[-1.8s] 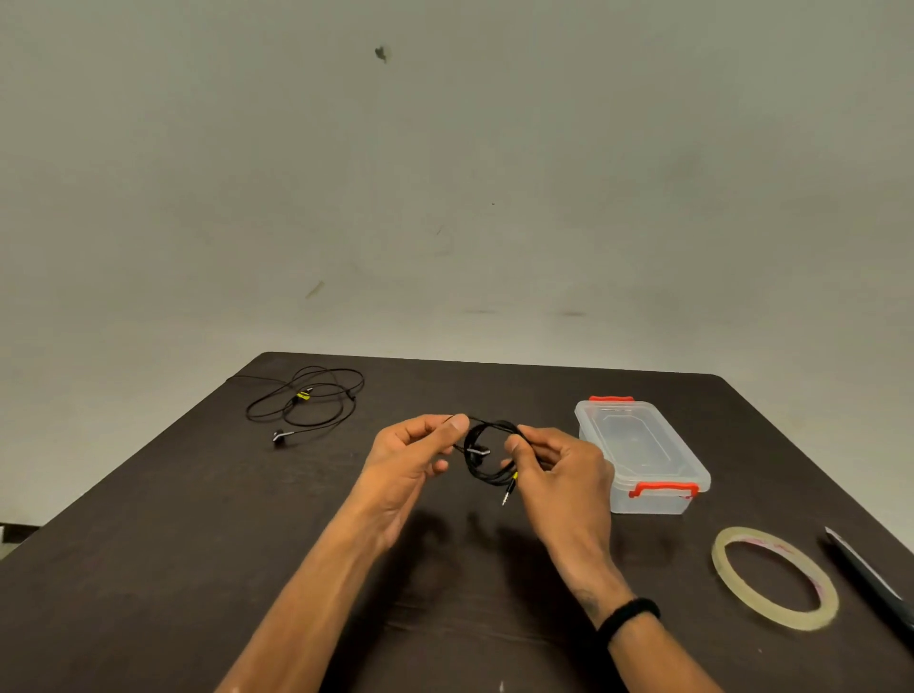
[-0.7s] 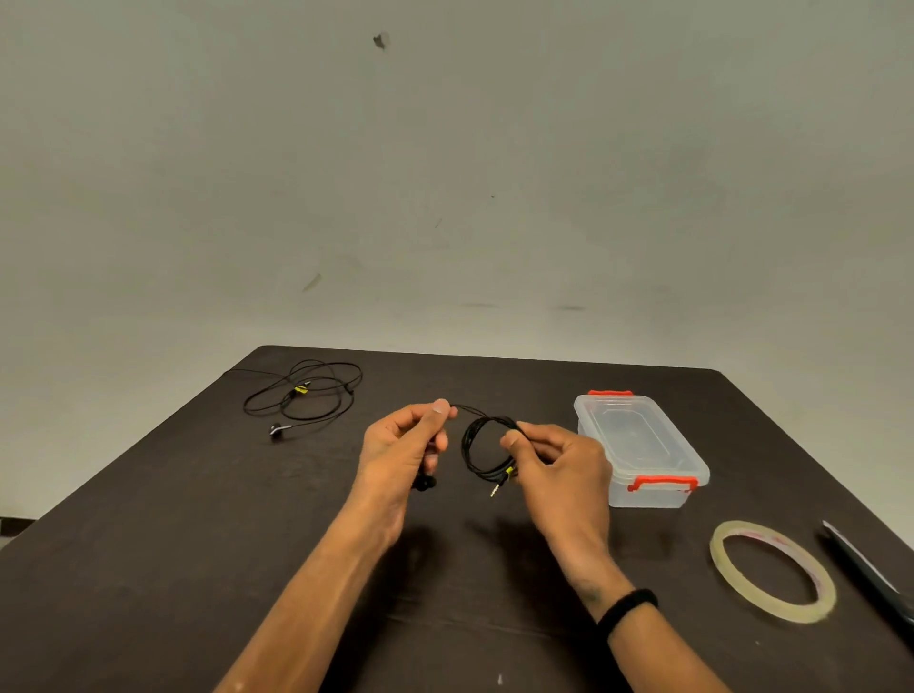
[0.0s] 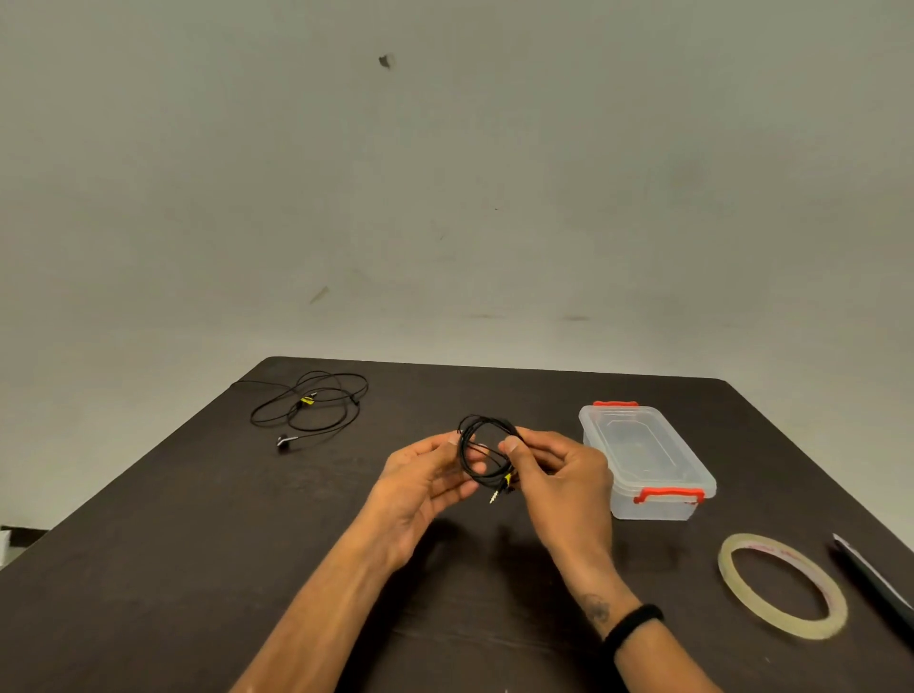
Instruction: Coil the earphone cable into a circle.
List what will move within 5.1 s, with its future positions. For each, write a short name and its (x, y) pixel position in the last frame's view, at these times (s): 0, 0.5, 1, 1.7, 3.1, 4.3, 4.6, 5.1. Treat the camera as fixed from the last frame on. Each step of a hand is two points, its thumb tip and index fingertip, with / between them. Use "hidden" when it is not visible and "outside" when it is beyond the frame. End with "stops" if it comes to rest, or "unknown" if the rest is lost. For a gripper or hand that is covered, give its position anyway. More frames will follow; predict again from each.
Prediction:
black earphones with yellow tag: (488, 451) (485, 458) (494, 449) (489, 448) (509, 444) (512, 446) (513, 449) (504, 459)
left hand: (459, 442)/(472, 439) (472, 441)/(480, 422) (455, 438)/(477, 427) (467, 450)/(475, 447) (494, 460)/(511, 454) (474, 423)/(485, 437) (480, 440)/(477, 418) (483, 450)/(481, 427)
right hand: (510, 441)/(511, 431) (508, 447)/(508, 434) (518, 432)/(522, 420) (514, 432)/(517, 420) (536, 427)/(541, 416) (533, 424)/(539, 410) (531, 429)/(535, 419) (521, 434)/(527, 422)

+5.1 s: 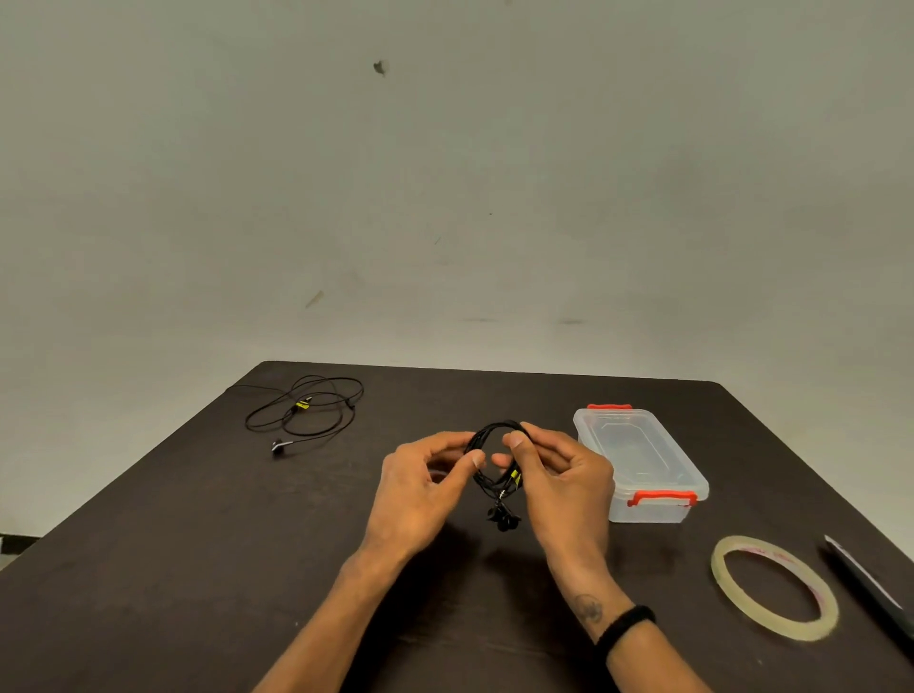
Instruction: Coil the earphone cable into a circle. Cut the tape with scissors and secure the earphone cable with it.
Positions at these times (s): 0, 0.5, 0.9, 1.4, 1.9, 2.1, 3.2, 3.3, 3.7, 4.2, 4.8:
black earphones with yellow tag: (498, 462) (491, 463) (474, 477) (295, 536) (199, 590) stops
left hand: (477, 453)/(475, 431) (462, 445)/(470, 433) (456, 470)/(464, 468) (266, 532)/(261, 550) (182, 558)/(163, 579) (172, 516)/(152, 555) (463, 516)/(482, 510) (522, 541)/(533, 530) (736, 618)/(696, 559) (726, 574)/(720, 570) (649, 556)/(636, 553)
right hand: (515, 437)/(521, 425) (509, 443)/(513, 432) (489, 460)/(492, 454) (305, 533)/(321, 521) (198, 563)/(219, 577) (222, 529)/(237, 556) (479, 533)/(479, 525) (557, 550)/(550, 541) (873, 630)/(876, 594) (790, 625)/(782, 609) (854, 666)/(832, 647)

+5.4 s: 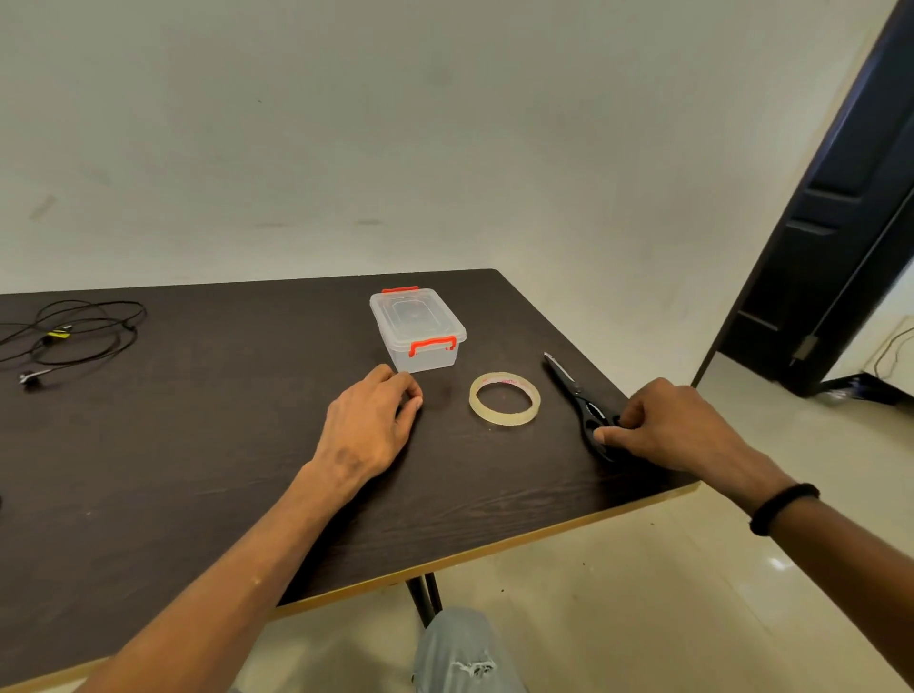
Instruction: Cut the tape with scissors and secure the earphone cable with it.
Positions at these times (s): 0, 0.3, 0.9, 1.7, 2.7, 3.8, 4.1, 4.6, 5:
black-handled scissors: (590, 412) (593, 398) (511, 384) (514, 402) (576, 433) (498, 465) stops
small piece of clear tape: hidden hidden hidden hidden hidden (325, 412) (275, 432) (207, 462) outside
left hand: (421, 398)/(418, 393) (417, 397)/(417, 394) (417, 393)/(419, 388) (400, 382)/(402, 376) (466, 362)/(486, 365) (320, 418)/(325, 385) (258, 445)/(253, 397) (193, 470)/(201, 486) outside
right hand: (598, 434)/(634, 448) (614, 427)/(646, 428) (535, 416)/(572, 371) (532, 417)/(565, 389) (619, 470)/(619, 430) (340, 426)/(324, 419) (289, 437)/(286, 422) (221, 457)/(242, 437) outside/(6, 415)

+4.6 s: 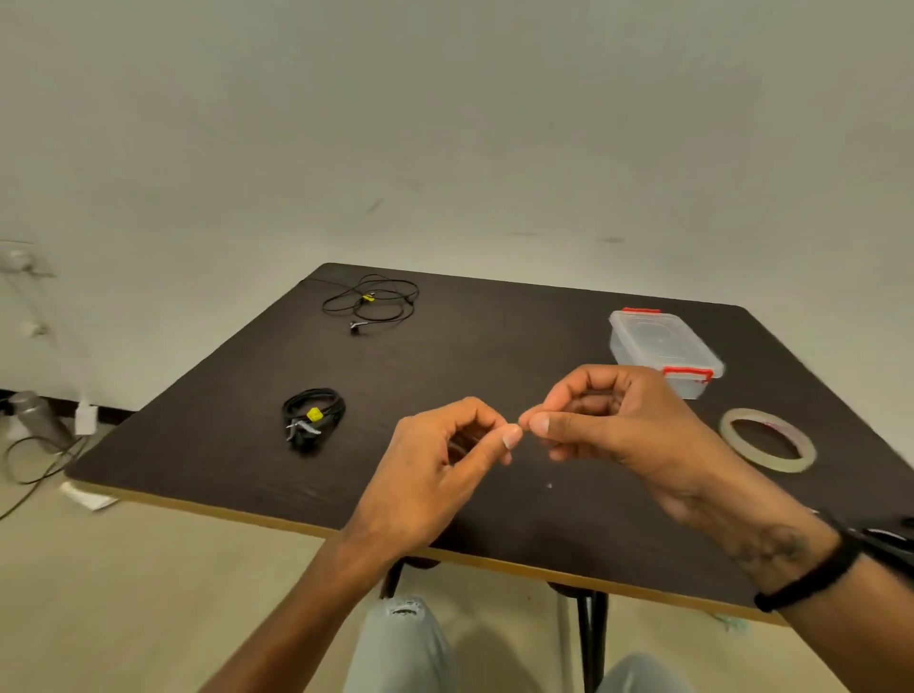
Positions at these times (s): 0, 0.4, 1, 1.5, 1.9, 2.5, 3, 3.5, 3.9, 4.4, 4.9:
black earphones with yellow tag: (313, 416) (313, 416) (312, 413) (310, 402) (332, 380) (363, 386) (401, 382) (465, 381) (508, 389) (534, 407) (553, 412)
small piece of clear tape: (521, 426) (369, 392) (332, 364) (352, 363) (354, 342) (384, 346) (412, 341) (478, 336) (530, 345) (549, 356) (566, 351)
left hand: (515, 429)/(515, 444) (300, 402)/(308, 410) (311, 393)/(293, 394) (308, 372)/(306, 367) (335, 349)/(338, 347) (366, 347)/(371, 343) (400, 338)/(409, 333) (467, 333)/(474, 326) (522, 343)/(537, 331) (545, 352)/(559, 348) (557, 352)/(568, 352)
right hand: (536, 425)/(544, 414) (369, 385)/(391, 350) (337, 358)/(334, 363) (355, 356)/(354, 363) (357, 335)/(358, 336) (391, 352)/(391, 345) (416, 361)/(419, 341) (496, 339)/(474, 333) (534, 347)/(526, 351) (549, 366)/(557, 363) (569, 354)/(578, 328)

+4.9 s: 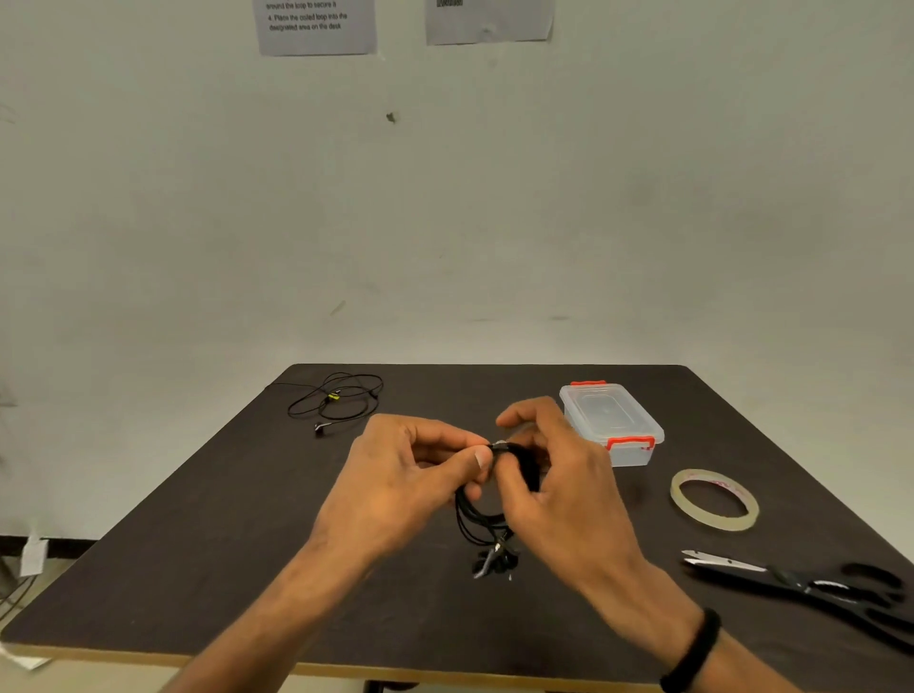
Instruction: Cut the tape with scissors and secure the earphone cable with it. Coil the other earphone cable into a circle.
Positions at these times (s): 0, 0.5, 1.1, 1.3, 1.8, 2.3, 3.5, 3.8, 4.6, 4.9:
black earphones with yellow tag: (490, 507) (489, 503) (491, 518) (503, 510) (494, 504) (487, 479) (274, 554) stops
small piece of clear tape: (498, 446) (496, 447) (500, 449) (502, 450) (505, 451) (490, 433) (290, 521) stops
left hand: (484, 452)/(493, 450) (490, 454)/(502, 448) (487, 460)/(502, 447) (483, 435)/(504, 455) (494, 451)/(497, 451) (475, 435)/(481, 422) (242, 516)/(252, 518) (261, 481)/(270, 481) (308, 414)/(308, 414) (326, 360)/(330, 363)
right hand: (498, 450)/(501, 426) (506, 453)/(524, 414) (504, 466)/(511, 423) (508, 457)/(515, 414) (504, 471)/(520, 420) (510, 458)/(523, 437) (304, 522)/(305, 531) (334, 476)/(334, 478) (352, 412)/(361, 420) (367, 428)/(369, 422)

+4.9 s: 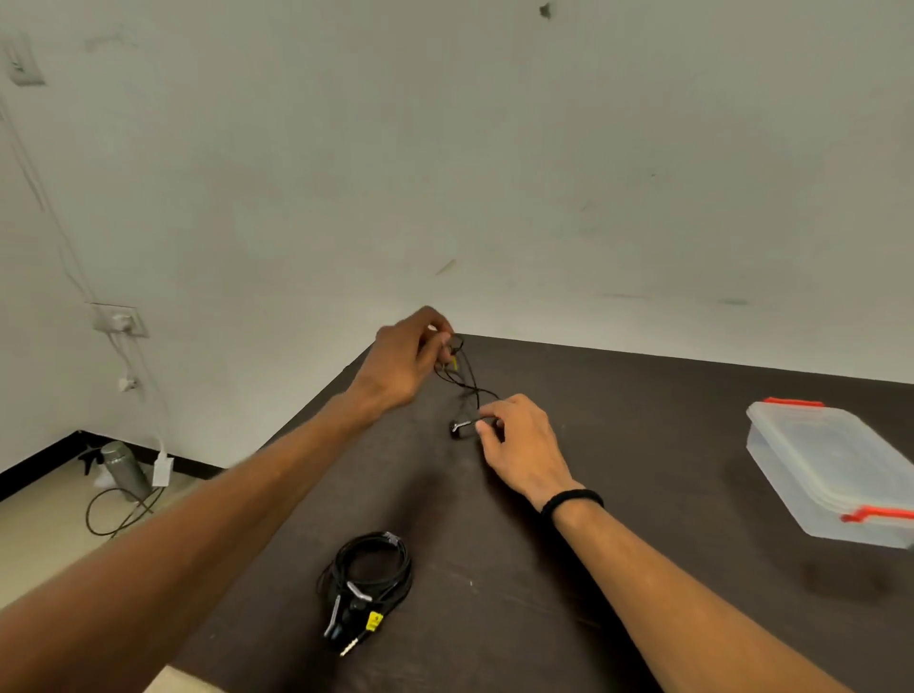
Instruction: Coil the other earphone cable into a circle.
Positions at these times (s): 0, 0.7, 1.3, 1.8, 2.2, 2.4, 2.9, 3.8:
black earphones with yellow tag: (463, 377) (466, 406) (500, 440) (485, 444) (508, 435) (562, 432) (640, 453) (613, 473)
left hand: (443, 334)/(446, 338) (598, 409)/(596, 411) (446, 377)/(450, 373) (360, 410)/(357, 416) (422, 354)/(423, 357) (512, 347)/(495, 329) (617, 429)/(623, 412) (629, 460)/(589, 463)
right hand: (481, 420)/(482, 411) (595, 436)/(597, 410) (537, 439)/(535, 431) (535, 456)/(521, 440) (577, 433)/(573, 418) (640, 420)/(637, 398) (714, 406)/(709, 393) (662, 450)/(694, 467)

